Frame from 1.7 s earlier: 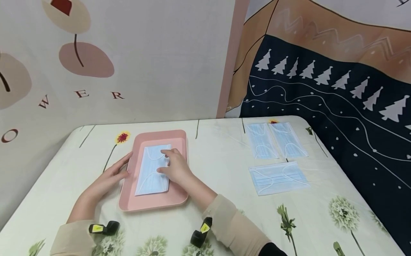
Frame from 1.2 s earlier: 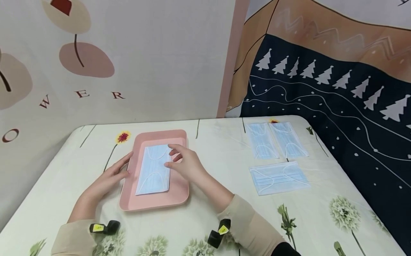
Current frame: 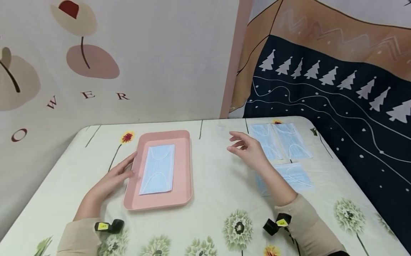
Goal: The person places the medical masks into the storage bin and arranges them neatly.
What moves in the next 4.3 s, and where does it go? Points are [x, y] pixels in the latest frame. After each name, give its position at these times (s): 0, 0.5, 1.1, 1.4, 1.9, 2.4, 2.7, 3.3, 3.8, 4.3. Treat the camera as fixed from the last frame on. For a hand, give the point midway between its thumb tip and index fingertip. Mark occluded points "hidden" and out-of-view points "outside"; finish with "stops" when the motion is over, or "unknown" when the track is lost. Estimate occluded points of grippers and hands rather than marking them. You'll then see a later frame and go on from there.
right hand: [223, 140] [246, 137] [267, 135] [269, 136] [267, 138] [266, 139] [266, 140] [266, 138] [269, 136] [271, 132]

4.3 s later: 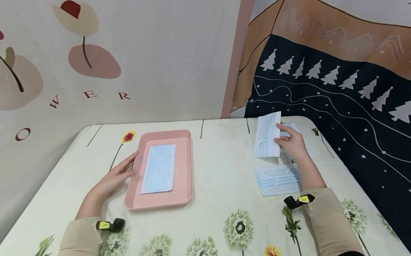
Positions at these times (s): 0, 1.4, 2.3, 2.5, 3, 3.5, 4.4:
light blue medical mask: [268, 135] [247, 129] [217, 135] [210, 138] [192, 143] [175, 152] [158, 161]
right hand: [272, 131] [249, 124] [219, 131] [211, 133] [193, 138] [175, 146] [157, 154]

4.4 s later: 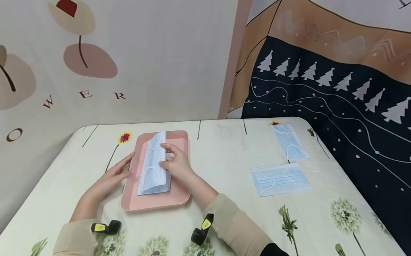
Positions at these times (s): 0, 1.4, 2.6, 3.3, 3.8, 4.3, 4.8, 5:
right hand: [154, 154] [160, 162] [162, 157] [205, 146] [242, 140] [272, 138] [289, 135] [291, 136]

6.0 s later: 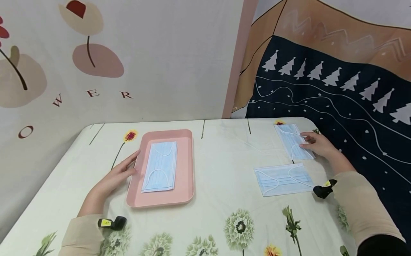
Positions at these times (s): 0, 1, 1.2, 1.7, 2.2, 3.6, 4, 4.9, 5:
light blue medical mask: [295, 142] [295, 140] [294, 139] [290, 131] [279, 129] [231, 132] [213, 135] [183, 146] [180, 148]
right hand: [296, 140] [295, 138] [295, 135] [296, 129] [285, 128] [235, 131] [217, 134] [187, 145] [183, 146]

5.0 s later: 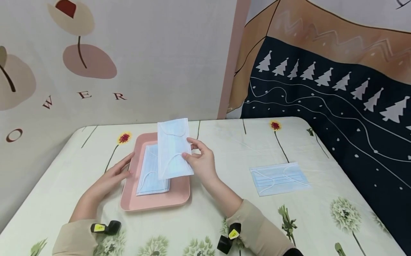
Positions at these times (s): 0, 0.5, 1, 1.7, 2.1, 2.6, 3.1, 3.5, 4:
light blue medical mask: [175, 149] [163, 154] [159, 159] [155, 165] [154, 168] stops
right hand: [178, 147] [166, 153] [160, 155] [157, 160] [158, 163] [158, 165] [157, 165] [154, 163] [161, 160]

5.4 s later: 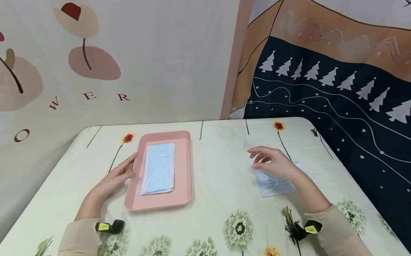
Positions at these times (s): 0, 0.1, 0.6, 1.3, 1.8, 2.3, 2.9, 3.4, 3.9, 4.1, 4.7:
light blue medical mask: [281, 181] [281, 181] [281, 181] [281, 181] [282, 180] [283, 180] [279, 179] [268, 170] [265, 161] [262, 160] [246, 152]
right hand: [245, 159] [250, 159] [265, 160] [270, 166] [269, 169] [269, 172] [268, 167] [266, 158] [264, 151] [261, 151] [247, 143]

